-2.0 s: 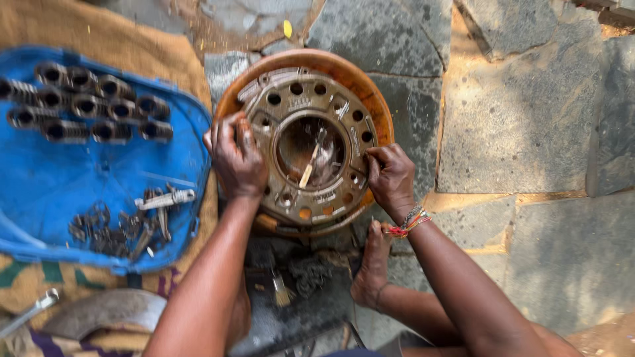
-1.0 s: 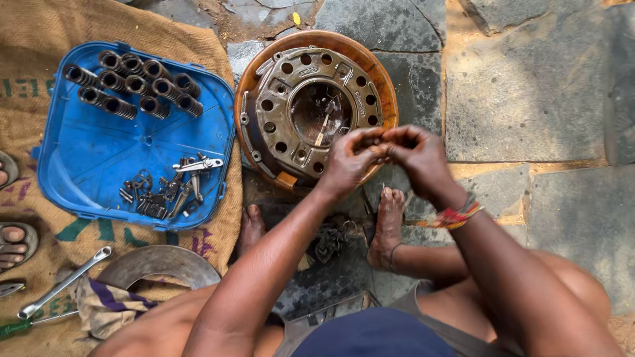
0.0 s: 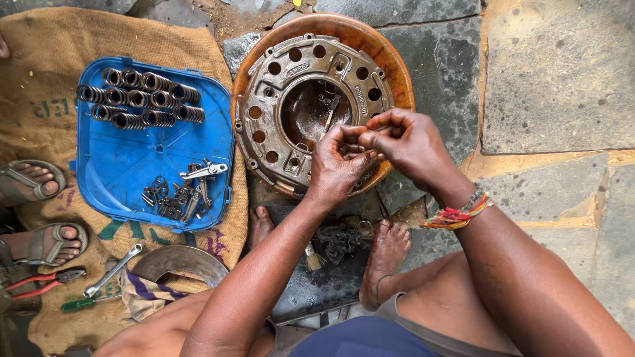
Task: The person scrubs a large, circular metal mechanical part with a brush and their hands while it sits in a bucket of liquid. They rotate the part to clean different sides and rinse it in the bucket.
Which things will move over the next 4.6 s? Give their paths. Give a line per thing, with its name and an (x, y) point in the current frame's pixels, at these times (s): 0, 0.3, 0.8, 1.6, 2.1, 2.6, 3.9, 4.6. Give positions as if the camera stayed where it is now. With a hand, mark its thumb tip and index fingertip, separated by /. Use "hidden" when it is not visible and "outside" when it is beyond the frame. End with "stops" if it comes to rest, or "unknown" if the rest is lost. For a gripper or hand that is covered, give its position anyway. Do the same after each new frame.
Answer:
small dark scrubbing piece: (368, 142) (375, 136) (375, 134) (361, 115) (353, 104) (384, 128) hidden hidden
left hand: (377, 153)/(368, 135) (371, 145)/(369, 130) (369, 144)/(372, 132) (360, 125)/(352, 122) (356, 109)/(356, 101) (376, 126)/(374, 120) (357, 115)/(346, 107) (350, 110)/(338, 100)
right hand: (369, 139)/(370, 130) (379, 132)/(375, 121) (381, 131)/(380, 118) (419, 105)/(424, 90) (417, 104)/(421, 91) (391, 120)/(388, 122) (396, 124)/(399, 116) (403, 131)/(406, 120)

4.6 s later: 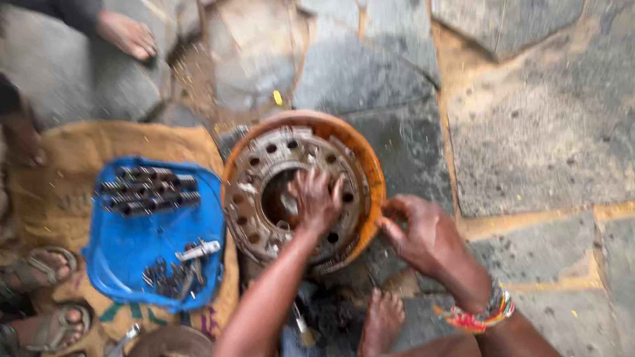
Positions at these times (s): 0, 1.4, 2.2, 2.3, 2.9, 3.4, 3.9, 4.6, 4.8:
left hand: (344, 185)/(332, 177) (353, 172)/(342, 176) (337, 164)/(330, 167) (333, 145)/(325, 149) (359, 183)/(349, 184) (334, 197)/(328, 199) (344, 201)/(335, 201) (341, 192)/(337, 194) (345, 196)/(342, 198)
right hand: (379, 219)/(385, 205) (385, 226)/(392, 210) (388, 228)/(391, 210) (387, 232)/(390, 213) (391, 234)/(393, 216) (389, 232)/(388, 215) (389, 232)/(390, 217) (382, 225)/(380, 213) (358, 222)/(362, 202)

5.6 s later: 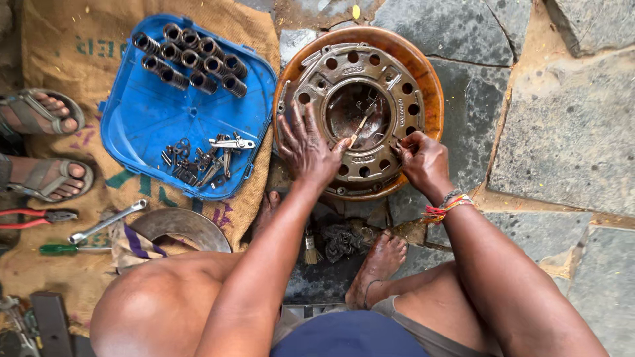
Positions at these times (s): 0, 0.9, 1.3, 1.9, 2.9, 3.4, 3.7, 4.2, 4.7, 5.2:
small dark scrubbing piece: (398, 147) (408, 144) (413, 143) (422, 144) (423, 143) (417, 156) (413, 163) (425, 141) (405, 139) (417, 142)
left hand: (347, 144)/(305, 107) (360, 146)/(318, 103) (362, 144)/(322, 102) (365, 146)/(326, 104) (367, 148)/(329, 102) (369, 148)/(330, 102) (366, 150)/(325, 104) stops
right hand: (402, 146)/(404, 145) (419, 140)/(412, 139) (419, 145)/(423, 151) (423, 147)/(426, 149) (422, 148)/(424, 153) (395, 170)/(424, 162) (405, 164)/(415, 160) (439, 140)/(427, 135) (406, 139)/(407, 132) (423, 142)/(421, 139)

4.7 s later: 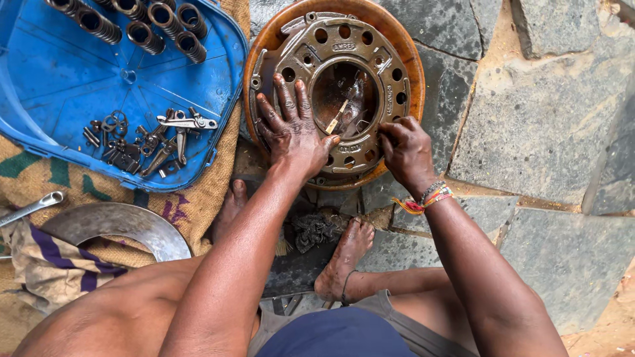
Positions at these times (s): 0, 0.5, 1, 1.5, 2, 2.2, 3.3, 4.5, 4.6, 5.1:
small dark scrubbing piece: (379, 132) (387, 134) (385, 132) (389, 138) (380, 136) (379, 147) (396, 132) hidden hidden hidden
left hand: (339, 139)/(296, 81) (337, 135)/(294, 77) (338, 137)/(295, 81) (337, 139)/(296, 80) (336, 137)/(293, 79) (336, 138)/(294, 80) (334, 141)/(292, 83) (328, 144)/(285, 85) (330, 138)/(286, 79) (328, 132)/(282, 74)
right hand: (380, 132)/(382, 125) (393, 136)/(390, 132) (395, 136)/(390, 136) (392, 140)/(388, 141) (383, 145)/(384, 141) (381, 151)/(381, 148) (399, 131)/(399, 131) (386, 130)/(399, 131) (388, 127)/(397, 127) (386, 115)/(399, 118)

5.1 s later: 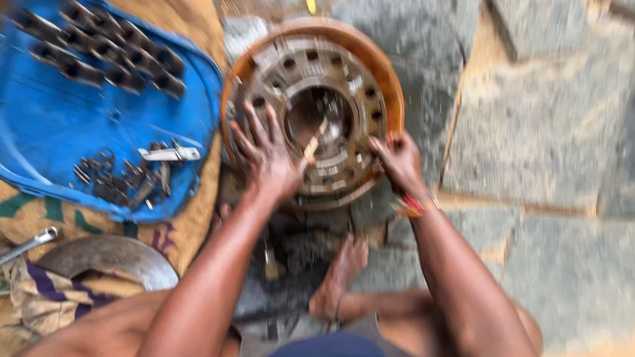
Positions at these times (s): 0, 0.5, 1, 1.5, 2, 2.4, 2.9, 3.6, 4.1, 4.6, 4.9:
small dark scrubbing piece: hidden (370, 177) (371, 175) (371, 173) (372, 170) (351, 187) hidden hidden hidden (332, 179) (336, 176)
left hand: (312, 162)/(264, 112) (312, 162)/(264, 111) (313, 166)/(265, 116) (313, 172)/(265, 122) (311, 175)/(267, 125) (311, 169)/(264, 119) stops
right hand: (371, 139)/(385, 140) (375, 168)/(378, 167) (376, 152)/(380, 154) (372, 165)/(377, 171) (369, 172)/(371, 177) (356, 181)/(358, 185) (346, 172)/(384, 158) (349, 185)/(369, 177) (330, 181)/(348, 185) (338, 179)/(338, 178) (334, 180)/(331, 182)

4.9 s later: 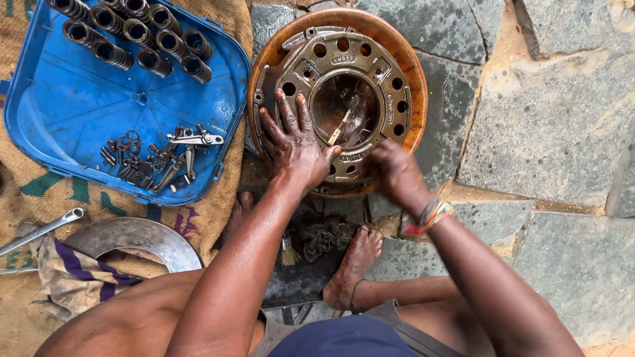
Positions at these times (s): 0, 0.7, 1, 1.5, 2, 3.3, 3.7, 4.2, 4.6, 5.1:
small dark scrubbing piece: (367, 159) (378, 152) (351, 143) (359, 141) hidden hidden hidden (308, 142) hidden hidden
left hand: (340, 149)/(296, 95) (375, 160)/(358, 146) (347, 144)/(350, 148) (355, 143)/(353, 140) (336, 164)/(335, 165) (330, 142)/(328, 143) (344, 144)/(338, 146) (305, 149)/(303, 148) (305, 146)/(307, 140) (304, 139)/(304, 137)
right hand: (366, 163)/(363, 164) (377, 155)/(379, 155) (361, 152)/(364, 152) (366, 144)/(367, 141) (459, 167)/(471, 158) (447, 172)/(458, 146) (443, 178)/(450, 152) (440, 168)/(448, 139) (434, 169)/(442, 141) (423, 170)/(431, 141)

